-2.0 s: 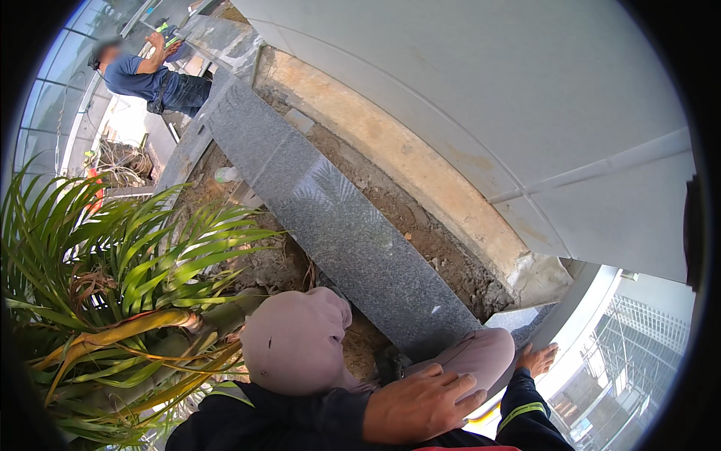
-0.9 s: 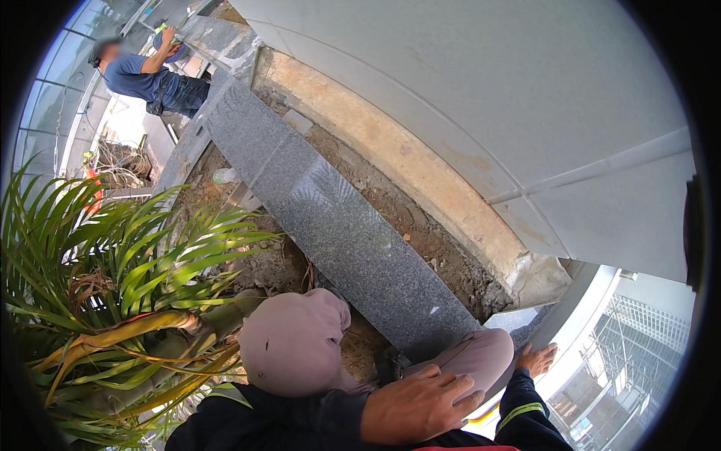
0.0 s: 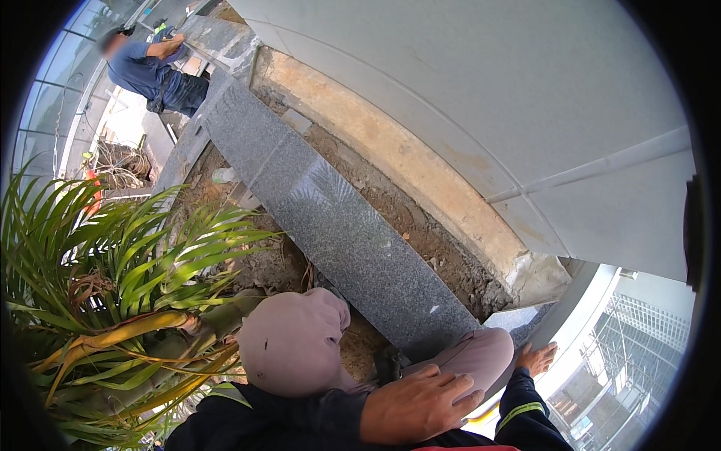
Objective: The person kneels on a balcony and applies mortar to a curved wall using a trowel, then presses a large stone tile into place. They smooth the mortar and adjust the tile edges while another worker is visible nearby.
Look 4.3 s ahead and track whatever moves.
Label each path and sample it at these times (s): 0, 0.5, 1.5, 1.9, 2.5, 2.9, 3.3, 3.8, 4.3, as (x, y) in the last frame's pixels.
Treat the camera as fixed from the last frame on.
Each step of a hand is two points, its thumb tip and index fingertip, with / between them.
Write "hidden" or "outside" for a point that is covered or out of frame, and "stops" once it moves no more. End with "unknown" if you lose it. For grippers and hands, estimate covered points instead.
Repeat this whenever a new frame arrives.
metal masonry trowel: hidden hidden hidden hidden hidden hidden (498, 406) (459, 415) (460, 415)
left hand: (457, 424)/(481, 393) (458, 423)/(482, 393) (458, 422)/(483, 392) (458, 422)/(483, 393) (453, 425)/(476, 396) (442, 426)/(459, 404) (415, 447)/(442, 415) (426, 410)/(462, 387) (417, 372)/(454, 317)

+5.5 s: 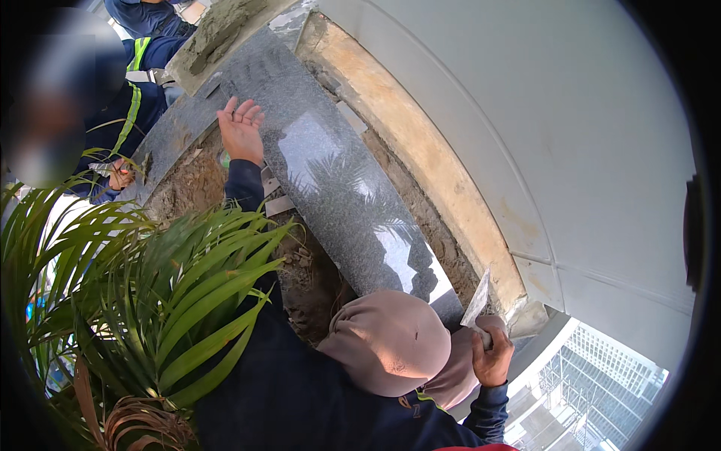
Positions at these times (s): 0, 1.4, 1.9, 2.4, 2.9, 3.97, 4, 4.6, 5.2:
metal masonry trowel: (478, 307) (406, 99) (579, 34) (442, 87) (442, 111) (349, 42) (347, 41) (334, 24) (336, 20)
left hand: (239, 108)/(248, 98) (280, 113)/(279, 105) (294, 136)/(292, 128) (318, 137)/(316, 129) (268, 131)/(268, 123) (236, 120)/(226, 98) (236, 120)/(226, 97) (233, 123)/(226, 97) (225, 123)/(226, 97)
right hand: (474, 335)/(482, 330) (447, 219)/(452, 190) (594, 138)/(599, 92) (455, 251)/(463, 219) (446, 231)/(455, 201) (385, 50)/(378, 44) (383, 48)/(376, 42) (351, 37)/(353, 30) (349, 31)/(352, 25)

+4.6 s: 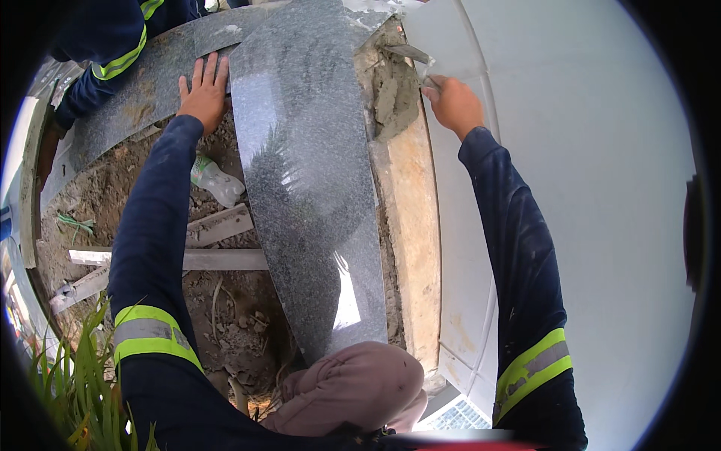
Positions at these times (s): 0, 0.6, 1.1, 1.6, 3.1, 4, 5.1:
metal masonry trowel: (416, 59) (425, 59) (421, 41) (420, 44) (415, 34) (422, 44) (416, 57)
right hand: (427, 91)/(431, 82) (437, 92)/(439, 82) (424, 73)/(431, 62) (410, 65)/(421, 60) (412, 60)/(419, 50) (415, 69)/(423, 64) (418, 78)/(419, 73)

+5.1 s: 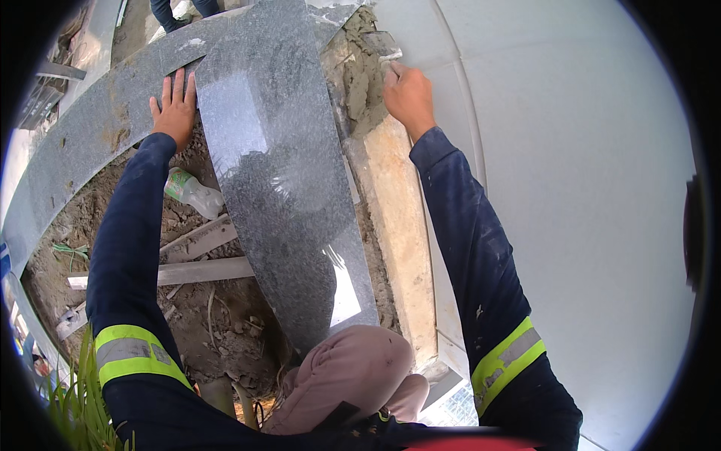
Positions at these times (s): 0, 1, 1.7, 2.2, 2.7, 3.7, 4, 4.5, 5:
metal masonry trowel: (385, 48) (392, 79) (376, 60) (391, 72) (378, 51) (377, 57) (412, 90) (397, 99) (414, 83)
right hand: (388, 70)/(390, 65) (386, 102)/(385, 96) (372, 80)/(373, 73) (421, 106)/(420, 91) (408, 83)/(407, 69) (394, 88)/(401, 78) (429, 133)/(432, 121) (413, 140)/(413, 125) (429, 108)/(432, 104)

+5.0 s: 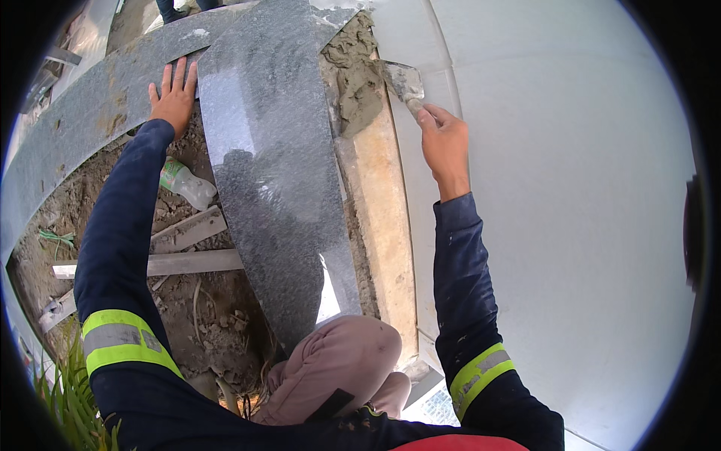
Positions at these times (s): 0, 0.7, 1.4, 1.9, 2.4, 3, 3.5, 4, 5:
metal masonry trowel: (407, 87) (373, 83) (381, 79) (384, 67) (372, 84) (383, 78) (389, 123) (404, 158) (393, 140)
right hand: (420, 111)/(423, 108) (380, 98)/(379, 95) (412, 119)/(405, 104) (410, 108)/(407, 101) (375, 125)/(373, 112) (385, 125)/(384, 115) (407, 166)/(406, 156) (427, 181)/(426, 171) (412, 184)/(410, 169)

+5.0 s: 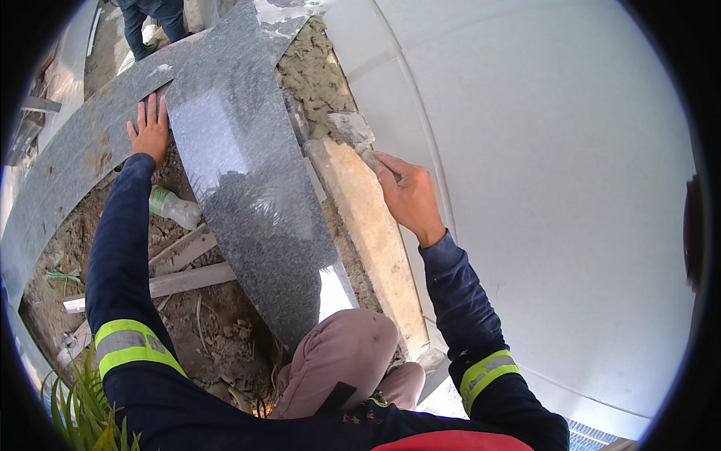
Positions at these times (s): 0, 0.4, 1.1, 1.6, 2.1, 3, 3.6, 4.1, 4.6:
metal masonry trowel: (356, 133) (370, 145) (348, 104) (355, 134) (362, 106) (351, 76) (348, 56) (340, 31) (329, 32)
right hand: (380, 171)/(378, 158) (392, 174)/(390, 161) (378, 163)/(366, 145) (384, 184)/(375, 166) (384, 138)/(384, 125) (363, 106)/(362, 96) (352, 82)/(353, 72) (347, 63)/(350, 52) (337, 74)/(336, 47)

